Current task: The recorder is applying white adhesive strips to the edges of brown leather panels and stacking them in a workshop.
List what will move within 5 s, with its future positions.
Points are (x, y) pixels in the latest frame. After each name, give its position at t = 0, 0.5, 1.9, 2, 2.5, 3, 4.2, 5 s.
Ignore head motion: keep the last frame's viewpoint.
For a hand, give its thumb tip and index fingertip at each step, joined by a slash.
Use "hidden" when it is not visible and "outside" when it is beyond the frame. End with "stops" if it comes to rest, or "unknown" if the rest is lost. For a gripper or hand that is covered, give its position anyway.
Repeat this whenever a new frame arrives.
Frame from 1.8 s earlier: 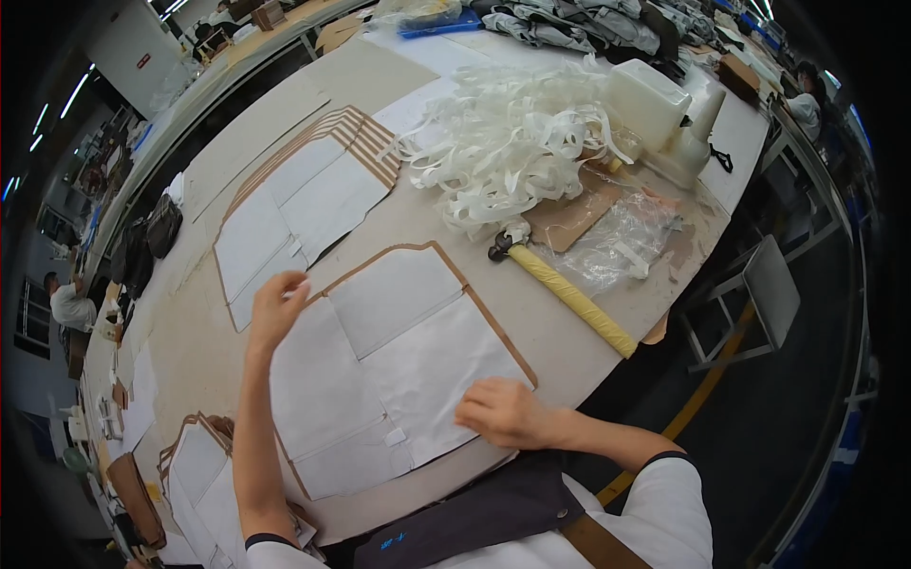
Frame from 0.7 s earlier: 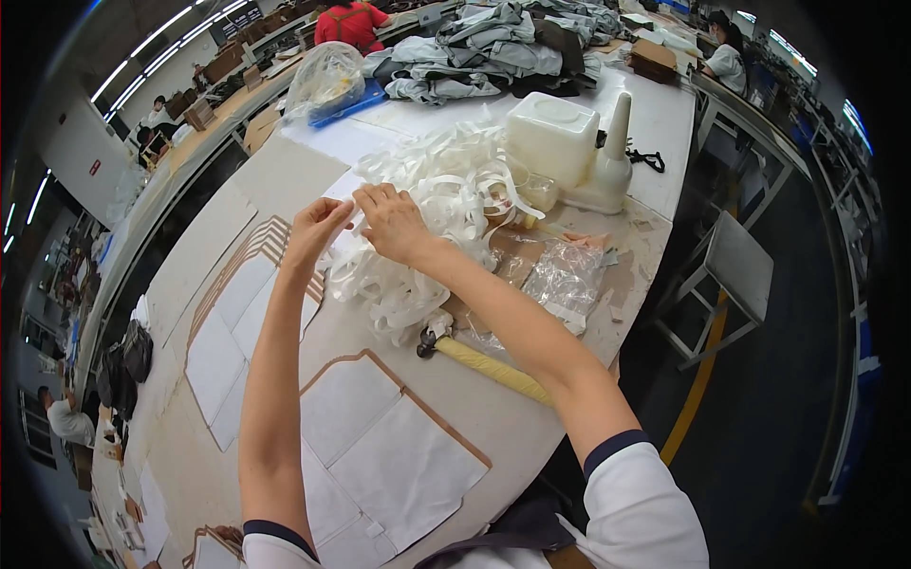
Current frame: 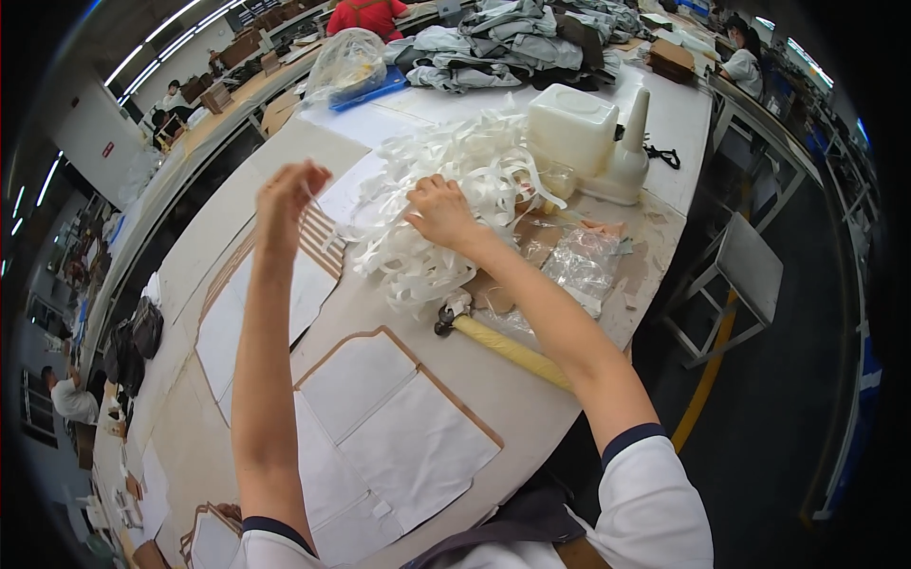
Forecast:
white adhesive strip: (342, 216) (181, 314) (337, 453) (341, 446) (309, 451) (308, 394) stops
left hand: (303, 165)/(314, 170) (79, 293)/(94, 256) (313, 461)/(324, 468) (310, 457)/(315, 466) (298, 437)/(304, 442) (291, 406)/(291, 414) (290, 406)/(287, 416) (301, 411)/(289, 401)
right hand: (407, 216)/(412, 202) (436, 199)/(436, 186) (372, 419)/(341, 423) (392, 409)/(361, 404) (312, 448)/(318, 446) (319, 377)/(334, 381) (322, 373)/(335, 369) (322, 375)/(334, 368)

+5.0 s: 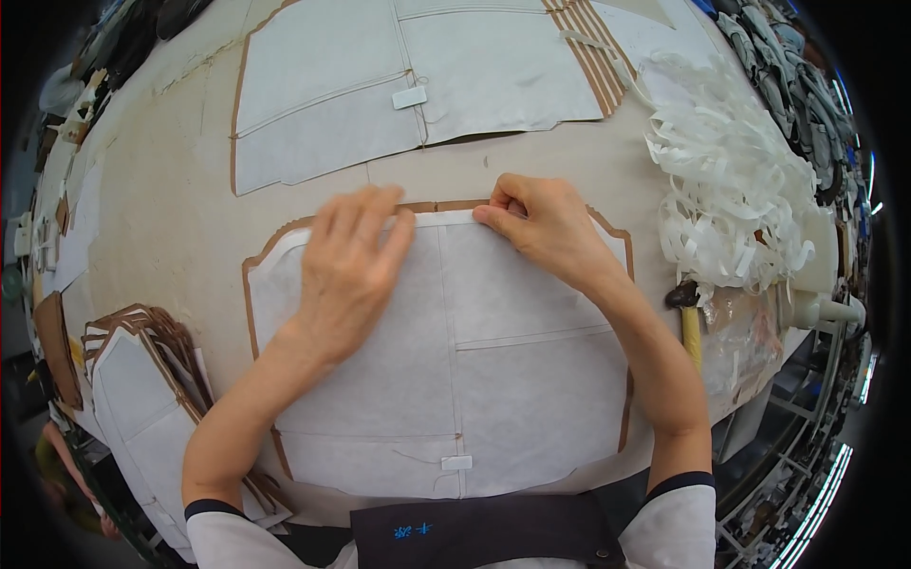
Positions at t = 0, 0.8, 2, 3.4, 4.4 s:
left hand: (399, 243)/(399, 220) (424, 277)/(434, 228) (545, 262)/(565, 222) (568, 270)/(601, 237) (369, 225)/(368, 202)
right hand: (477, 211)/(500, 214) (579, 229)/(580, 241) (595, 233)/(601, 245) (606, 241)/(612, 253) (487, 240)/(482, 230)

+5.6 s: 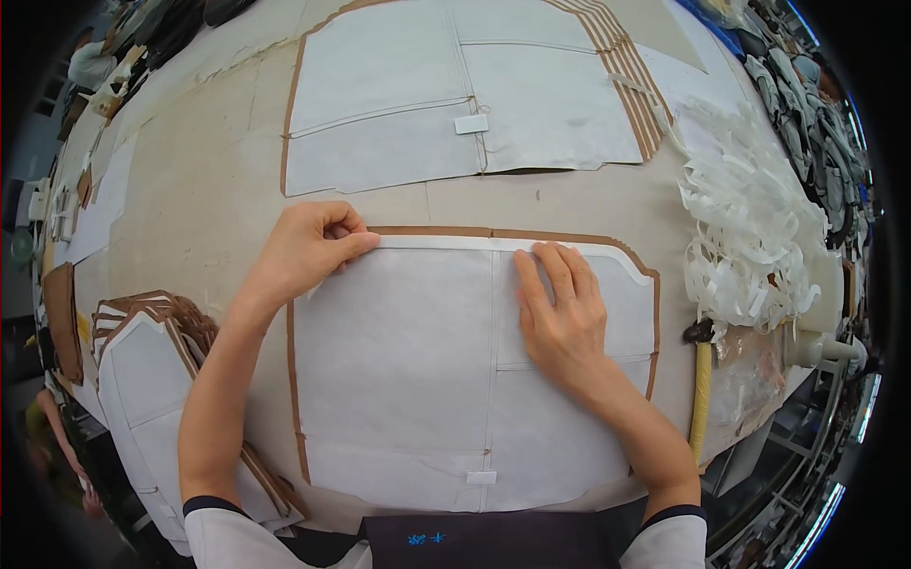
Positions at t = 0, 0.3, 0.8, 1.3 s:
white adhesive strip: (481, 243) (483, 243) (499, 247) (485, 245)
left hand: (374, 239)/(359, 246) (373, 239)/(354, 247) (377, 238)/(359, 246) (329, 252)/(321, 266)
right hand: (534, 297)/(527, 259) (539, 299)/(527, 258) (435, 286)/(420, 245) (417, 285)/(392, 243)

